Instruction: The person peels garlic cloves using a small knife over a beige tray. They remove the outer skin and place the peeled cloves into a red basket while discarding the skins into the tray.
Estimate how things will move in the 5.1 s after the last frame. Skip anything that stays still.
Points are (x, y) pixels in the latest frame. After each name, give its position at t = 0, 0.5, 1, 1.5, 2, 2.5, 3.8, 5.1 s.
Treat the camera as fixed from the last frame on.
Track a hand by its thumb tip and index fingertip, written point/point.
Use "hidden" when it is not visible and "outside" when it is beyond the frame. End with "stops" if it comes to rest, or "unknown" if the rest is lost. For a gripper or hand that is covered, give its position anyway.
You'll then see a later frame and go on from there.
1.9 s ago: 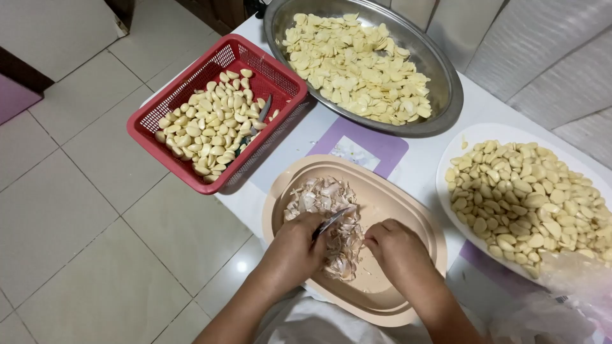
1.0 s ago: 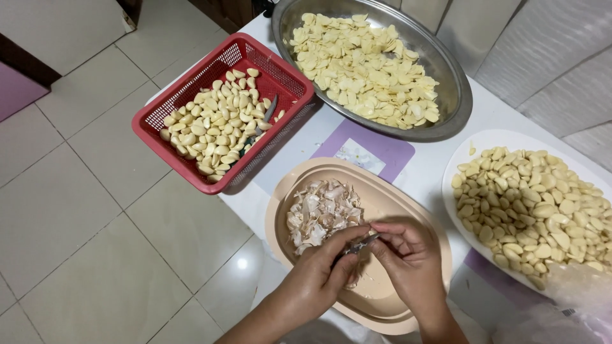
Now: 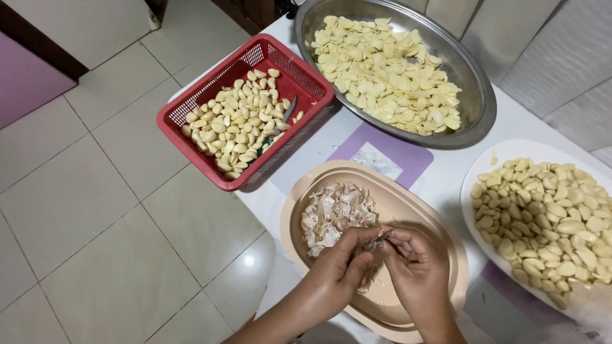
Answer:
small knife with green handle: (372, 244) (374, 241) (378, 239) (377, 241) (382, 235) (369, 230) (376, 236) (383, 244)
left hand: (368, 257)/(383, 235) (371, 254)/(379, 237) (375, 251)/(384, 232) (373, 253)/(382, 236) (378, 246)/(389, 230) (368, 239)/(372, 223) (370, 237)/(386, 226) (378, 259)/(389, 226)
right hand: (382, 250)/(386, 233) (380, 248)/(385, 235) (383, 245)/(386, 232) (384, 246)/(385, 227) (385, 239)/(389, 226) (391, 242)/(392, 220) (391, 240)/(392, 223) (394, 245)/(400, 218)

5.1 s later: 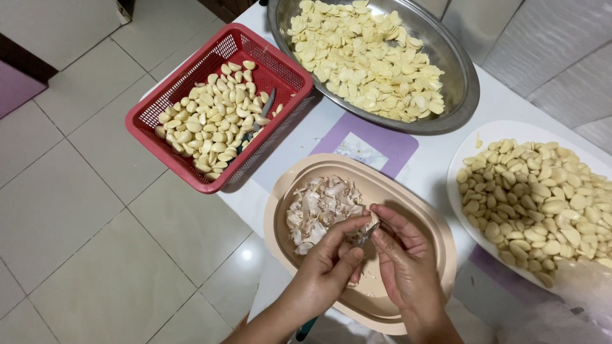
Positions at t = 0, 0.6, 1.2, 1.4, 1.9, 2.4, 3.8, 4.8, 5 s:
small knife with green handle: (363, 238) (360, 238) (350, 236) (346, 229) (360, 240) stops
left hand: (359, 254)/(369, 219) (358, 253)/(372, 224) (352, 241)/(368, 219) (343, 235)/(357, 211) (354, 256)/(372, 223) (352, 246)/(370, 223) (353, 253)/(370, 220) (354, 254)/(368, 221) (355, 252)/(371, 226)

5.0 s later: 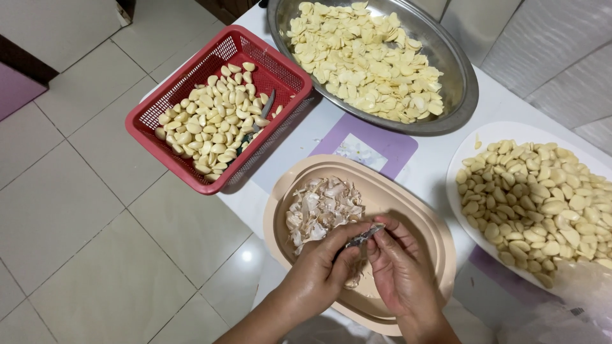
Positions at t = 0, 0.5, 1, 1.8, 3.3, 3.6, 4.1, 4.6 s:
small knife with green handle: (358, 240) (358, 237) (352, 236) (343, 224) (382, 291) (354, 260) (355, 248) (327, 217)
small garlic clove: (377, 226) (374, 228) (370, 232) (367, 231) (371, 228) (385, 222) (371, 229) (364, 235)
left hand: (354, 252)/(371, 226) (353, 250)/(366, 229) (346, 245)/(362, 231) (342, 239)/(353, 208) (371, 299)/(395, 285) (344, 274)/(364, 252) (346, 262)/(362, 225) (324, 230)/(336, 202)
right hand: (377, 234)/(377, 217) (377, 234)/(374, 220) (375, 237)/(375, 226) (368, 243)/(371, 224) (383, 235)/(377, 217) (397, 225)/(390, 209) (383, 231)/(379, 219) (365, 250)/(368, 221)

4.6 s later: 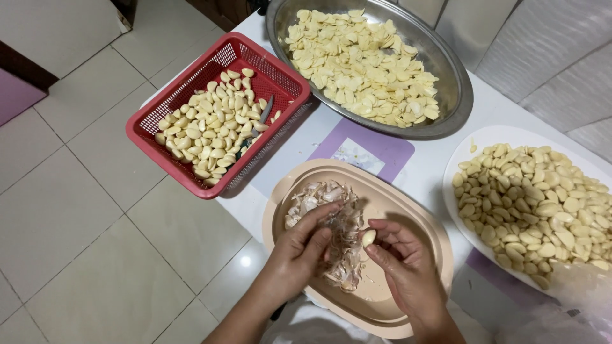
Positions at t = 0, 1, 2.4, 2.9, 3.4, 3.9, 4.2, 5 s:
small knife with green handle: (333, 220) (329, 203) (367, 252) (376, 255) (385, 258) (382, 252) (382, 255) (376, 257)
partial garlic bulb with stem: hidden (402, 271) (390, 238) (393, 240) (409, 250) (406, 262) (418, 263) (392, 282)
left hand: (329, 232)/(341, 205) (326, 218)/(333, 190) (355, 266)/(374, 238) (365, 268)/(376, 236) (376, 272)/(386, 233) (375, 260)/(393, 238) (376, 262)/(391, 248) (372, 270)/(386, 239)
right hand: (370, 253)/(372, 225) (398, 278)/(398, 259) (406, 236)/(390, 218) (406, 246)/(400, 220) (410, 247)/(412, 240) (406, 255)/(399, 220) (399, 259)/(392, 241) (399, 245)/(394, 222)

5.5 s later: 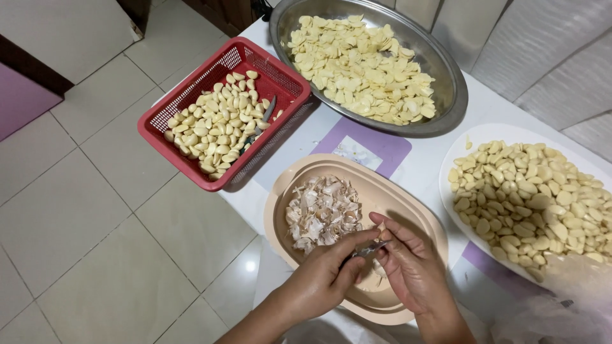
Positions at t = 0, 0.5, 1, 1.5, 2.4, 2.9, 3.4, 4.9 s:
small knife with green handle: (364, 251) (367, 248) (362, 251) (367, 249) (336, 225) (357, 239) (359, 234) (351, 232)
plump garlic clove: (385, 235) (378, 236) (379, 238) (379, 235) (373, 228) (368, 225) (368, 226) (369, 234)
left hand: (357, 263)/(378, 234) (356, 260)/(370, 238) (352, 261)/(372, 239) (361, 259)/(369, 245) (330, 236)/(333, 215) (354, 251)/(363, 221) (351, 246)/(363, 221) (352, 244)/(366, 226)
right hand: (389, 238)/(384, 219) (381, 243)/(376, 220) (381, 242)/(377, 219) (380, 244)/(382, 216) (379, 233)/(375, 219) (371, 235)/(371, 216) (371, 234)/(372, 217) (380, 234)/(374, 224)

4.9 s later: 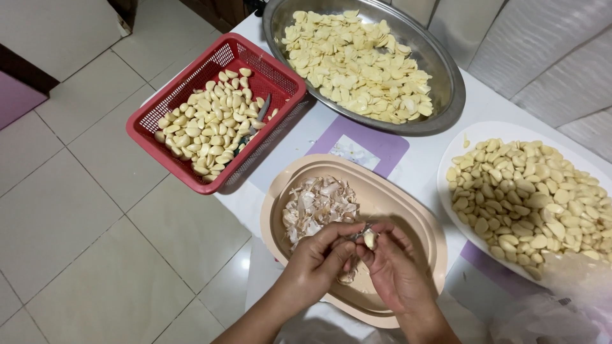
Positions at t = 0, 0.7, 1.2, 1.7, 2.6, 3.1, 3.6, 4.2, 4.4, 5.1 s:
small knife with green handle: (351, 237) (344, 238) (350, 243) (354, 243) (351, 248) (334, 228) (291, 202) (356, 234) (357, 241) (373, 251)
partial garlic bulb with stem: hidden (379, 268) (379, 268) (379, 268) hidden hidden hidden (386, 248) (387, 242) (390, 230)
plump garlic clove: (369, 239) (366, 235) (370, 235) (369, 231) (368, 229) (366, 233) (309, 201) hidden hidden hidden
left hand: (352, 249)/(366, 230) (344, 252)/(354, 223) (345, 257)/(362, 233) (349, 256)/(365, 233) (346, 261)/(363, 226) (332, 240)/(345, 214) (308, 209)/(304, 174) (352, 243)/(369, 219) (363, 254)/(377, 223) (362, 264)/(378, 231)
right hand: (381, 239)/(374, 229) (363, 247)/(366, 230) (369, 244)/(372, 229) (374, 242)/(378, 219) (376, 240)/(378, 212) (371, 241)/(368, 217) (372, 264)/(369, 234) (378, 269)/(378, 235) (381, 265)/(385, 223) (391, 244)/(395, 206)

